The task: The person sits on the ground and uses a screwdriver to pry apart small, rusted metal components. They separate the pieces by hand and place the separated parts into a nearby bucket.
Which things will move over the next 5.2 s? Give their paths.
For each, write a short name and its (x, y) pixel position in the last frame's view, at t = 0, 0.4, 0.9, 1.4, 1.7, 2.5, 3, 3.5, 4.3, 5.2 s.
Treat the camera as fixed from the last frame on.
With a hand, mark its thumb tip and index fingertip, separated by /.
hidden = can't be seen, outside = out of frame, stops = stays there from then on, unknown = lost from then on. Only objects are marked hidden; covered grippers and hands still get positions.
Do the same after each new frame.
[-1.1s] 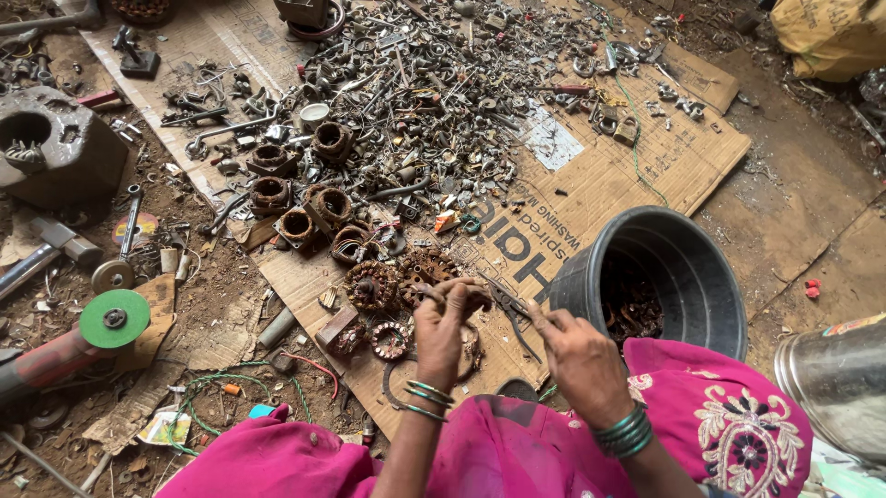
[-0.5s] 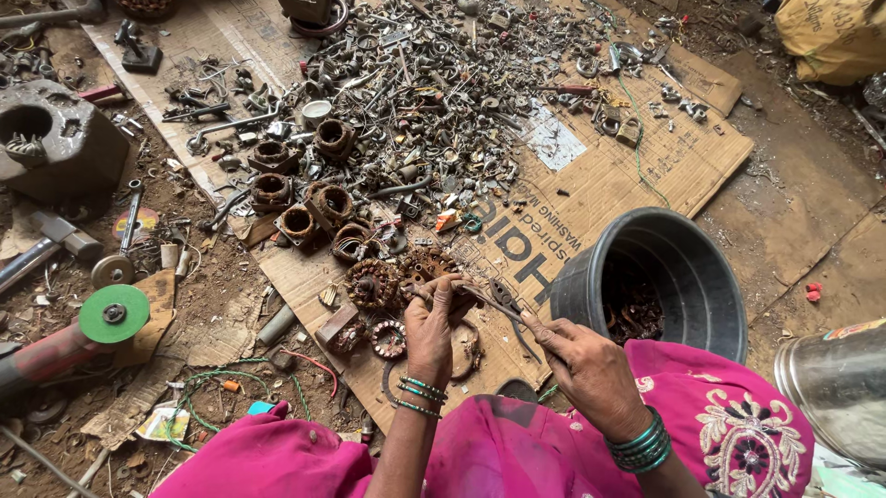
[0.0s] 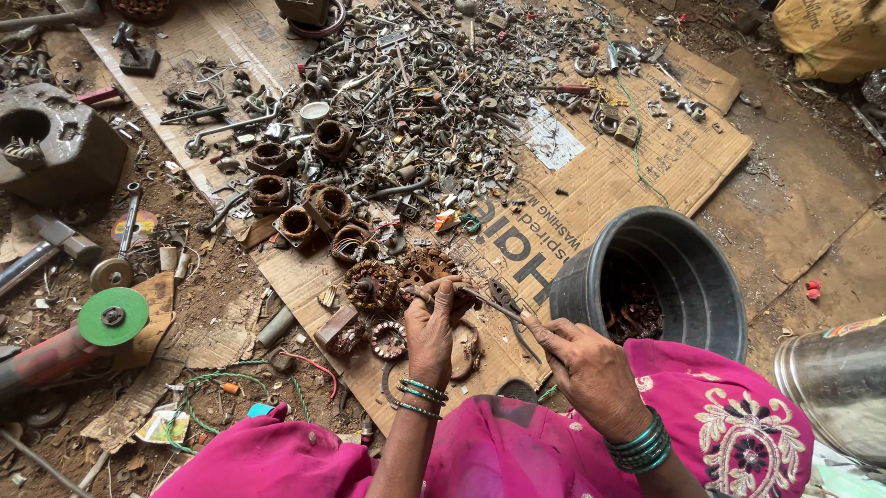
green-handled screwdriver: (529, 324) (531, 328) (551, 309) (564, 351) (543, 347) (472, 372) (425, 389) stops
rusty metal pliers: (515, 322) (515, 322) (515, 322) (515, 322) (515, 322) (508, 313) (521, 296) (475, 316) (468, 316) (480, 340)
small rusted coil component: (443, 292) (441, 294) (477, 305) (493, 307) (445, 292) (440, 288) (401, 286) (407, 287) (410, 287) (431, 293)
left hand: (443, 283)/(460, 280) (454, 288)/(467, 287) (456, 291)/(479, 291) (485, 305)/(497, 296) (450, 282)/(462, 288) (442, 275)/(460, 281) (432, 285)/(435, 291) (431, 294)/(427, 293) (434, 298)/(430, 293) (430, 288)/(451, 309)
right hand: (542, 351)/(522, 316) (545, 350)/(526, 316) (530, 326)/(527, 311) (533, 320)/(526, 309) (506, 298)/(503, 294) (491, 333)/(522, 296) (512, 309)/(504, 299) (493, 361)/(473, 342) (483, 369)/(472, 352) (503, 411)/(467, 368)

